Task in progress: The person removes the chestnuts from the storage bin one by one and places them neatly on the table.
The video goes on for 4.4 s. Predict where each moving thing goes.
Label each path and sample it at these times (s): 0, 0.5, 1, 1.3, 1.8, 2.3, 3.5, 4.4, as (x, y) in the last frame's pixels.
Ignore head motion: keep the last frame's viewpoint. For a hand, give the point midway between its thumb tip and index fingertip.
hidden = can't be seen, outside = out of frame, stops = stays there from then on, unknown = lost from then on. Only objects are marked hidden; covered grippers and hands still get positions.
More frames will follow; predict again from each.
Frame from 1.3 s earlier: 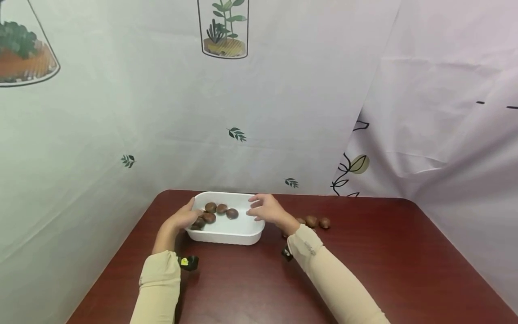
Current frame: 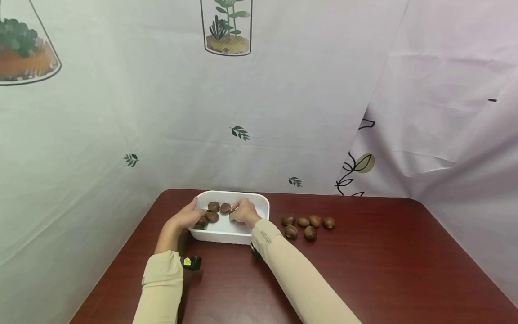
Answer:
brown chestnut: (235, 211) (232, 213) (253, 206) (273, 205) (303, 213) (323, 224) (320, 234) (319, 235)
right hand: (226, 218) (224, 219) (246, 209) (266, 208) (298, 215) (317, 226) (314, 237) (314, 237)

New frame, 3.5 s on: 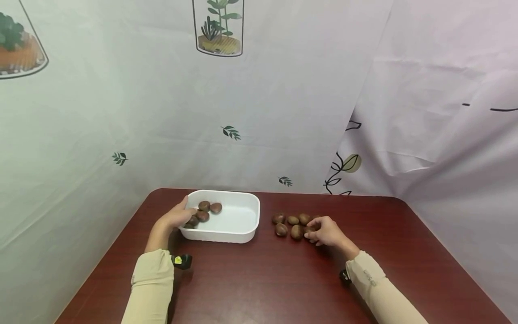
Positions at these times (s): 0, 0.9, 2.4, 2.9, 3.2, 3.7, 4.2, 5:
right hand: (303, 234) (304, 235) (223, 219) (201, 221) (195, 220) (189, 218) (185, 217) (182, 219)

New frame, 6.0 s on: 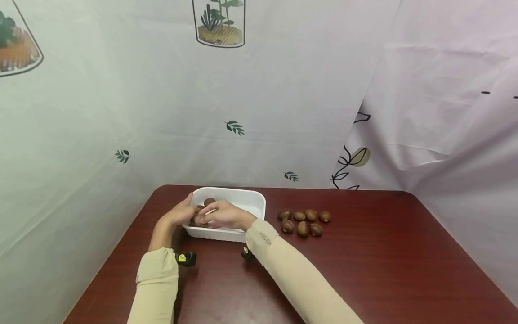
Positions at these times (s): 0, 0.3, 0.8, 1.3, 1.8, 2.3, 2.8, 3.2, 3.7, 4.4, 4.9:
brown chestnut: (201, 219) (215, 218) (233, 218) (253, 219) (271, 218) (284, 217) (300, 220) (310, 223) (320, 224) (330, 228) (329, 229)
right hand: (193, 222) (208, 219) (228, 219) (249, 219) (267, 218) (283, 218) (299, 221) (309, 223) (320, 224) (329, 228) (329, 229)

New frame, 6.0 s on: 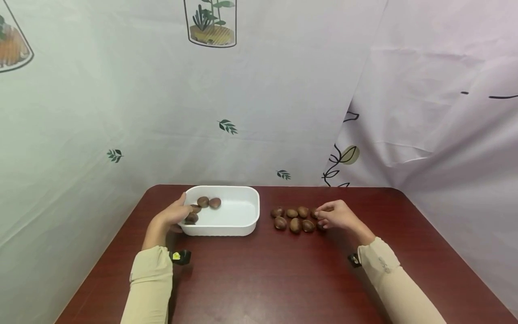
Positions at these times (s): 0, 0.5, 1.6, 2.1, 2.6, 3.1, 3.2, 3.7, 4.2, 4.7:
right hand: (314, 215) (269, 204) (213, 213) (206, 214) (192, 213) (185, 217) (184, 219) (184, 220) (187, 224) (189, 220)

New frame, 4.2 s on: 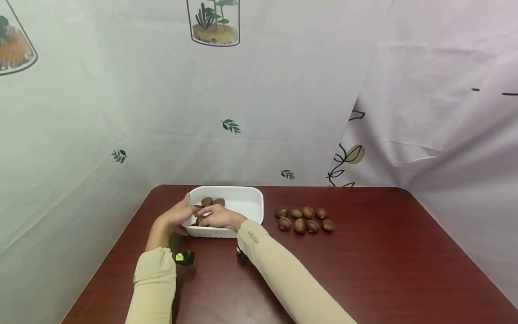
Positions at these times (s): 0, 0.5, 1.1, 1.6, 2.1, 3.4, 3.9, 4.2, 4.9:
brown chestnut: (202, 219) (204, 216) (223, 215) (234, 215) (245, 217) (275, 225) (282, 231) (284, 234) (283, 238)
right hand: (190, 224) (193, 220) (212, 217) (226, 217) (237, 218) (270, 229) (279, 234) (281, 236) (280, 238)

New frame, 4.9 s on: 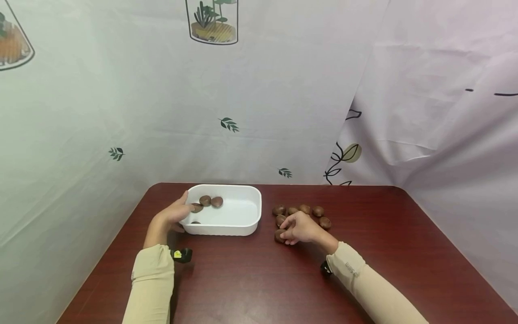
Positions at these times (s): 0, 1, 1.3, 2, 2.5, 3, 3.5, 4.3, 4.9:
brown chestnut: (196, 222) (196, 222) (196, 222) (196, 222) (196, 222) (196, 222) (197, 219) (203, 212) (214, 206)
right hand: (278, 236) (266, 223) (250, 218) (225, 216) (207, 219) (190, 220) (188, 222) (191, 212) (205, 207)

